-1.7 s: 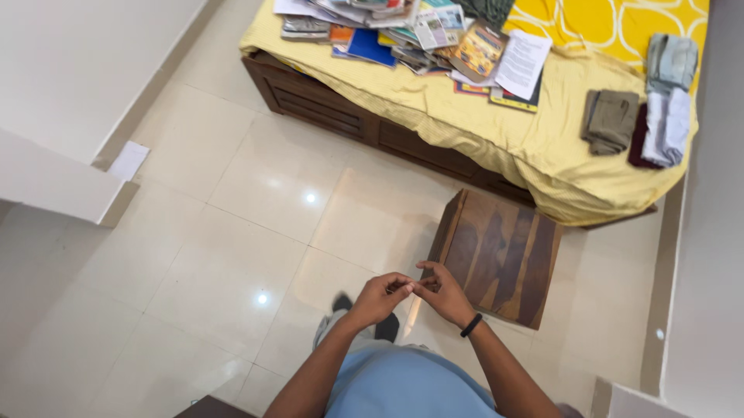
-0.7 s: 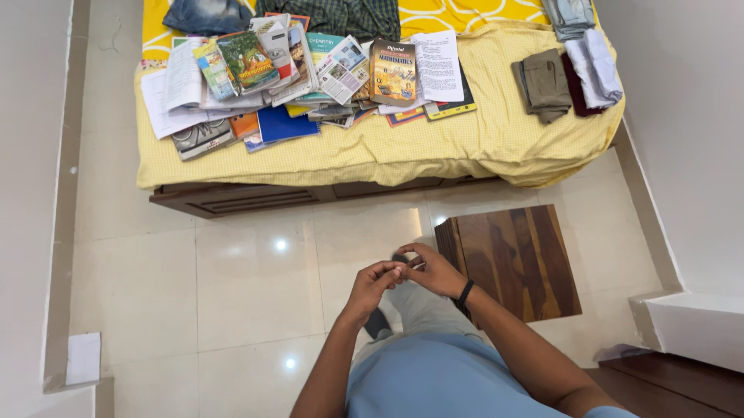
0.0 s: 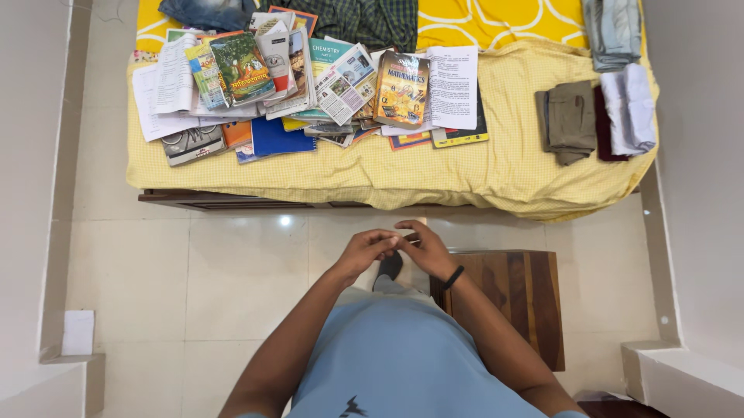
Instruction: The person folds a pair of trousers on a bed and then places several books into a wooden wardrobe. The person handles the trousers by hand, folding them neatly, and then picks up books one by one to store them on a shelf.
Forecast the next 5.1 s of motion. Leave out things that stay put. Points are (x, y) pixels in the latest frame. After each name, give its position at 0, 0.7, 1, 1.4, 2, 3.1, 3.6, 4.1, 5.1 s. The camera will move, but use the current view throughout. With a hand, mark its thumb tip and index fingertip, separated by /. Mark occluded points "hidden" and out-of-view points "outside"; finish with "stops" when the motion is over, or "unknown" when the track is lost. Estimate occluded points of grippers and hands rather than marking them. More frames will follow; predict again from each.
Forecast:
orange mathematics textbook: (402, 89) (402, 89) (402, 89) (402, 89) (402, 87) (428, 64) (536, 171) (477, 325) outside
left hand: (393, 241)/(399, 238) (420, 186)/(421, 185) (396, 152)/(397, 155) (382, 131)/(375, 128) (388, 120)/(376, 121) (422, 76)/(413, 84) (470, 156)/(476, 162) (447, 273)/(473, 274) outside
right hand: (397, 241)/(397, 227) (456, 198)/(454, 193) (465, 142)/(454, 143) (472, 133)/(462, 134) (460, 123)/(449, 127) (471, 152)/(460, 152) (545, 233)/(522, 203) (455, 345)/(471, 334) outside

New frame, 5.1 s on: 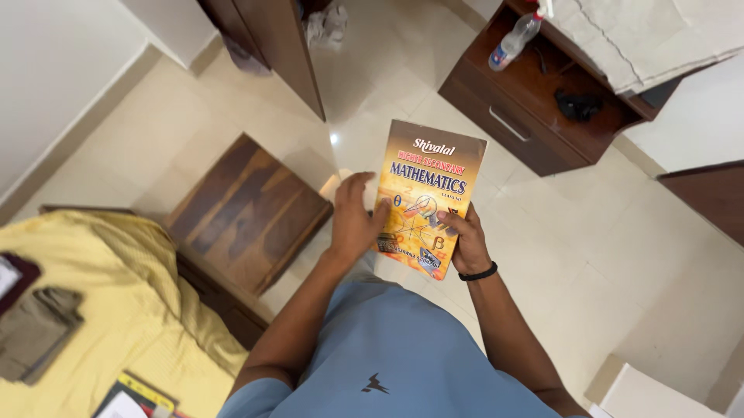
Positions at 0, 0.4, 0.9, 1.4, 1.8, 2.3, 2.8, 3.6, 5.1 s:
orange mathematics textbook: (428, 197) (438, 118) (479, 12) outside outside outside outside outside outside
left hand: (386, 199)/(369, 173) (447, 142)/(425, 113) (495, 28)/(463, 21) outside outside outside outside outside outside
right hand: (441, 217)/(440, 195) (446, 146)/(446, 126) (518, 27)/(490, 28) outside outside outside outside outside outside

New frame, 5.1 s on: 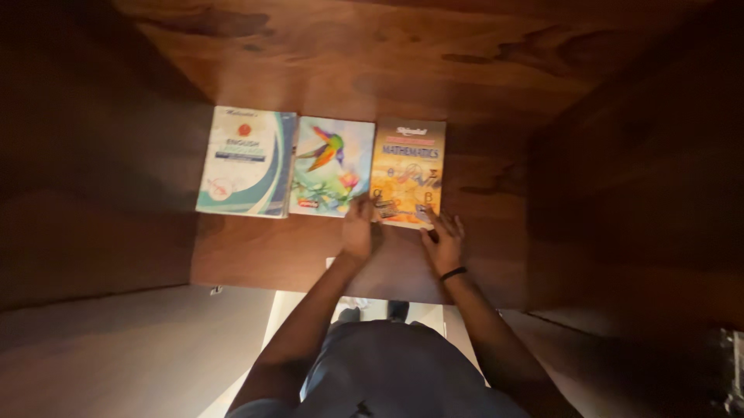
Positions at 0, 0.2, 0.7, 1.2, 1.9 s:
orange mathematics textbook: (408, 172) (406, 174) (486, 178) (495, 179) (470, 188)
left hand: (377, 222)/(372, 197) (386, 225)/(376, 182) (449, 222)/(466, 196) (461, 225)/(474, 198) (430, 235)/(439, 208)
right hand: (422, 230)/(428, 207) (424, 231)/(428, 208) (477, 258)/(484, 247) (493, 263)/(503, 252) (473, 243)/(495, 220)

